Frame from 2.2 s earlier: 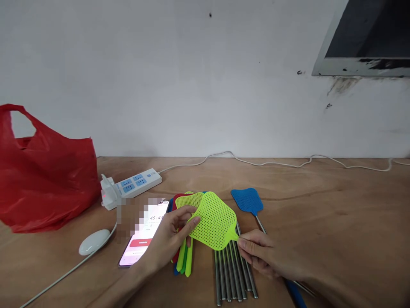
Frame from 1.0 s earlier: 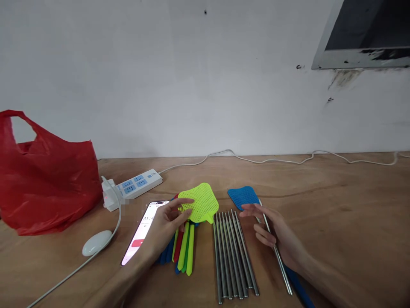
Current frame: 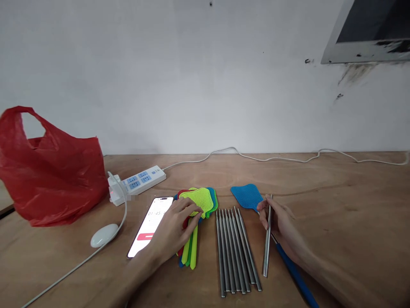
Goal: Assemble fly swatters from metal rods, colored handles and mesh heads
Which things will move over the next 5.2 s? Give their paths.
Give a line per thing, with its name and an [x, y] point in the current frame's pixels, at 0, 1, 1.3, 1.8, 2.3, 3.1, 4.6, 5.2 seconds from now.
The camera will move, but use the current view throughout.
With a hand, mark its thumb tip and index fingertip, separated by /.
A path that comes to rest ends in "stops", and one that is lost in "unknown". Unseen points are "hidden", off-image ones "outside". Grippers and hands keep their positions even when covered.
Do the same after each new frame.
blue mesh swatter head: [247, 196] [247, 196] [245, 190] [266, 176] [277, 198] [281, 194] [279, 193] [281, 201]
blue swatter handle: [297, 276] [297, 276] [300, 272] [241, 251] [204, 243] hidden [201, 233] [218, 242]
silver metal rod: [268, 236] [251, 239] stops
silver metal rod: [274, 240] [277, 239] [278, 238] [252, 220] [228, 232] [227, 232] [229, 218] [234, 230]
left hand: [199, 214]/[203, 217] [208, 230]/[210, 236] [208, 231]/[211, 237] [211, 230]/[212, 239] [229, 243]/[226, 253] [225, 242]/[221, 261] [216, 229]/[208, 247] [229, 236]/[216, 257]
right hand: [264, 194]/[258, 210] [261, 216]/[266, 219] [261, 215]/[266, 219] [257, 196]/[256, 203] [246, 218]/[243, 219] [250, 211]/[244, 213] [261, 201]/[252, 204] [248, 213]/[240, 221]

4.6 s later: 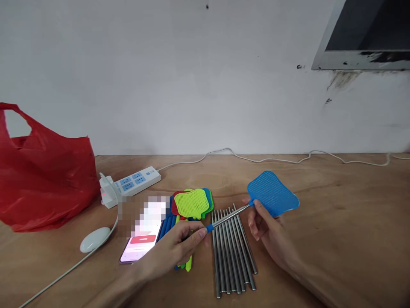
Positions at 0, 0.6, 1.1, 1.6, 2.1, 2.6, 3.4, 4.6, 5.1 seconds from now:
blue mesh swatter head: [272, 193] [274, 200] [265, 180] [246, 181] [232, 186] [200, 228] [205, 217] [185, 200] [210, 219]
blue swatter handle: [197, 234] [214, 242] [195, 223] [178, 223] [168, 258] stops
silver metal rod: [224, 219] [229, 230] [255, 234] [264, 250] [271, 250] [262, 267] [267, 262] [301, 276] [270, 250]
left hand: [211, 230]/[204, 248] [224, 237]/[212, 259] [206, 222]/[200, 234] [181, 217]/[179, 213] [180, 212]/[178, 213] [187, 219]/[198, 197] [192, 207]/[193, 199] [177, 196]/[171, 199] [195, 206]/[193, 205]
right hand: [256, 201]/[247, 204] [243, 214]/[236, 221] [257, 196]/[256, 212] [245, 203]/[253, 223] [244, 205]/[250, 225] [233, 240]/[251, 264] [230, 231]/[246, 260] [232, 226]/[248, 256] [239, 211]/[227, 222]

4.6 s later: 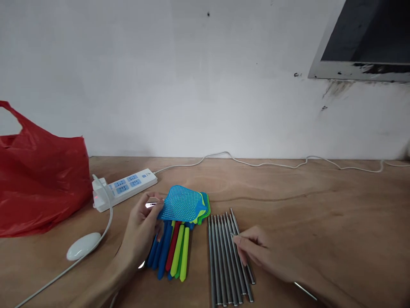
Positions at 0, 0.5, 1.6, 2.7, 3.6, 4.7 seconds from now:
blue mesh swatter head: [182, 204] [207, 225] [188, 207] stops
silver metal rod: [301, 287] [268, 258] [272, 255] [275, 251] [246, 244] [246, 244]
left hand: [174, 201]/[167, 204] [192, 211]/[190, 210] [180, 214]/[184, 210] [191, 222]/[196, 223] [198, 238]/[203, 242] [213, 268]/[203, 269]
right hand: [229, 232]/[246, 265] [237, 217]/[224, 229] [243, 209]/[237, 222] [259, 199]/[249, 199] [243, 215]/[235, 214] [255, 210]/[244, 221]

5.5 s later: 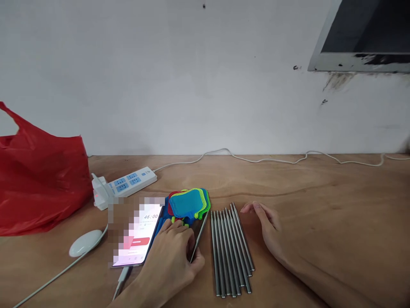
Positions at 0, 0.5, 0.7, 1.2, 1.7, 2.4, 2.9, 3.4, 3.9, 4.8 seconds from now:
blue swatter handle: [165, 236] [165, 236] [165, 236] [163, 256] [163, 257] [201, 263] [197, 240] [200, 240] [198, 246] [276, 274]
silver metal rod: [199, 240] [229, 239] [231, 245] [250, 233] [250, 233] [251, 232] [240, 212] [239, 216] [231, 227] [255, 225]
left hand: [195, 249]/[190, 257] [214, 261]/[210, 267] [216, 253]/[212, 260] [172, 215]/[165, 219] [167, 229]/[167, 227] [203, 236]/[200, 232] [204, 232]/[204, 229] [209, 238]/[214, 235] [212, 241]/[214, 242] [182, 223]/[187, 205]
right hand: [255, 203]/[245, 215] [238, 235]/[233, 242] [243, 217]/[237, 230] [254, 202]/[250, 215] [252, 203]/[250, 215] [255, 202]/[252, 213] [258, 200]/[251, 205] [259, 202]/[251, 207] [245, 216]/[236, 223] [246, 204]/[247, 222]

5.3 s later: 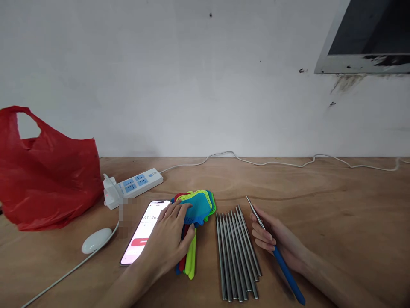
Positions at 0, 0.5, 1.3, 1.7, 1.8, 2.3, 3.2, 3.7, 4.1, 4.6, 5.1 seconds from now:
blue mesh swatter head: [196, 207] [196, 211] [198, 209] [202, 211] [202, 212] [200, 209] [201, 216] [205, 218] [243, 180] [267, 193] [271, 209]
blue swatter handle: [289, 275] [289, 274] [285, 272] [284, 277] [283, 275] [286, 277] [288, 278] [298, 289] [291, 280] [235, 278] [191, 300]
silver metal rod: [263, 227] [263, 227] [253, 240] [245, 250] [245, 249] [249, 247] [250, 250] [257, 257] [269, 236] [249, 236] [228, 252]
left hand: [191, 223]/[194, 208] [200, 223]/[190, 218] [206, 228]/[193, 210] [209, 233]/[195, 212] [209, 233]/[196, 212] [208, 227]/[194, 209] [197, 215]/[195, 196] [198, 224]/[193, 197] [195, 215]/[194, 196] [218, 241]/[214, 259] [232, 266]/[217, 280]
right hand: [253, 207]/[254, 222] [252, 207]/[253, 222] [243, 225]/[236, 238] [236, 244]/[232, 259] [236, 243]/[232, 259] [238, 237]/[233, 252] [238, 239]/[234, 255] [240, 244]/[236, 259] [256, 212]/[255, 228] [257, 212]/[251, 217] [248, 229]/[244, 228]

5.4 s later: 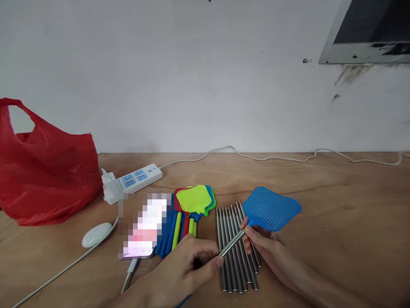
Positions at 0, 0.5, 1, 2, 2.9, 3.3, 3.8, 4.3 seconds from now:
blue mesh swatter head: [271, 209] [275, 199] [271, 209] [271, 194] [264, 202] [267, 198] [255, 176] [246, 185]
blue swatter handle: [187, 296] [187, 294] [194, 298] [190, 282] [193, 271] [195, 276] [279, 273] [296, 266]
silver metal rod: [228, 247] [231, 242] [230, 250] [232, 233] [230, 232] [232, 231] [266, 226] [267, 215]
left hand: [230, 265]/[206, 279] [225, 261]/[202, 277] [225, 266]/[204, 285] [226, 250]/[222, 270] [226, 247]/[217, 264] [230, 252]/[213, 268] [217, 238]/[211, 258] [212, 234]/[207, 252]
right hand: [246, 226]/[242, 227] [253, 216]/[249, 218] [249, 227]/[241, 231] [260, 200]/[250, 206] [254, 208]/[240, 220] [251, 208]/[241, 218] [260, 199]/[255, 209] [258, 204]/[257, 198]

